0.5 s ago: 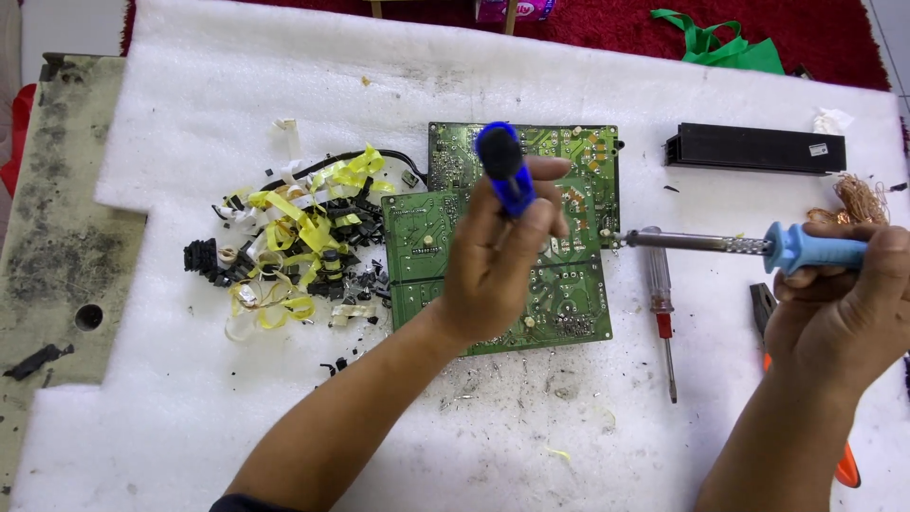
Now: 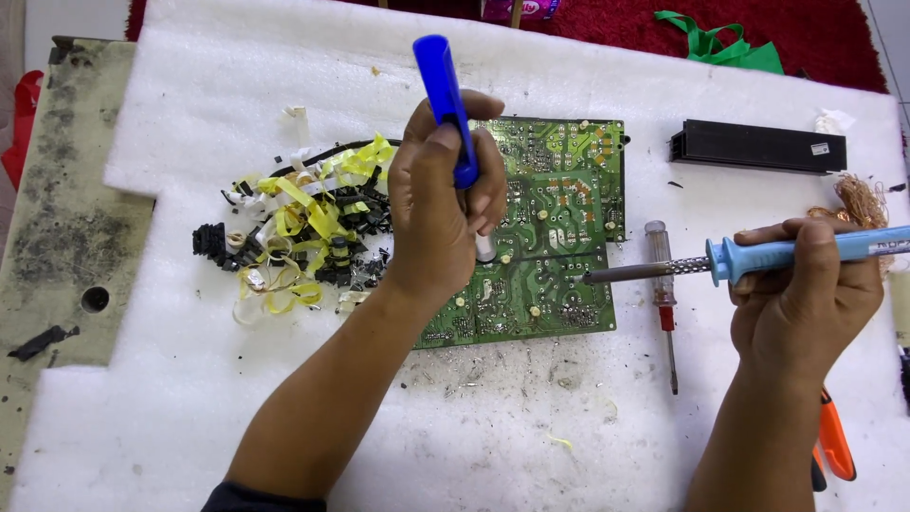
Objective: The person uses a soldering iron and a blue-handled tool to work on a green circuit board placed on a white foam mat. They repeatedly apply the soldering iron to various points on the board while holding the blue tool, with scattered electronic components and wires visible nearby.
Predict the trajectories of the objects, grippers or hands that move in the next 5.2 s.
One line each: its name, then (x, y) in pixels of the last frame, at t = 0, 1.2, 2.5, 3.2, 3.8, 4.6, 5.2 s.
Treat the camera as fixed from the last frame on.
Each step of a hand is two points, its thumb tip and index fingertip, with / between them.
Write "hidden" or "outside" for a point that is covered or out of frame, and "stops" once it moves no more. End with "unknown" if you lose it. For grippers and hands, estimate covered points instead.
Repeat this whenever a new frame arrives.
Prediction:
blue desoldering pump: (455, 142) (486, 107) (434, 265) (441, 268) stops
light blue soldering iron: (754, 257) (696, 248) (725, 288) (689, 307) (686, 300) stops
left hand: (458, 130)/(495, 120) (516, 142)/(508, 82) (463, 277)/(471, 244) (474, 283)/(482, 252) stops
right hand: (814, 221)/(793, 229) (740, 218)/(721, 226) (834, 263)/(785, 249) (763, 275)/(735, 277) (758, 266)/(730, 264) (718, 264)/(711, 283) (704, 267)/(698, 282)

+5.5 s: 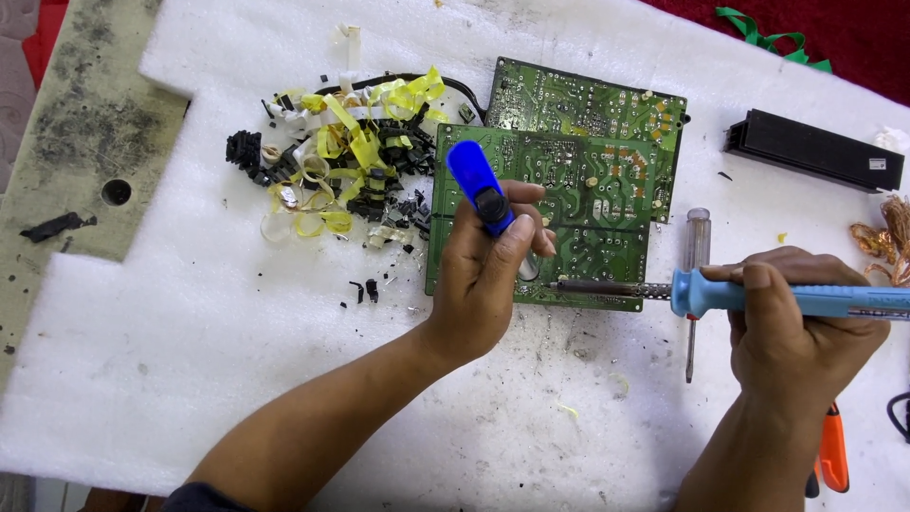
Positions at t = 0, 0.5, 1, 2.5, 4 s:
blue desoldering pump: (492, 208) (488, 204) (491, 210) (523, 236) (472, 193)
light blue soldering iron: (725, 294) (723, 308) (723, 313) (816, 304) (743, 288)
left hand: (522, 223)/(539, 197) (520, 221)/(534, 193) (523, 226)/(537, 197) (555, 264)/(566, 232) (492, 203)/(506, 172)
right hand: (752, 258)/(758, 274) (741, 280)/(735, 283) (728, 302)/(729, 290) (864, 286)/(850, 305) (799, 249)/(770, 264)

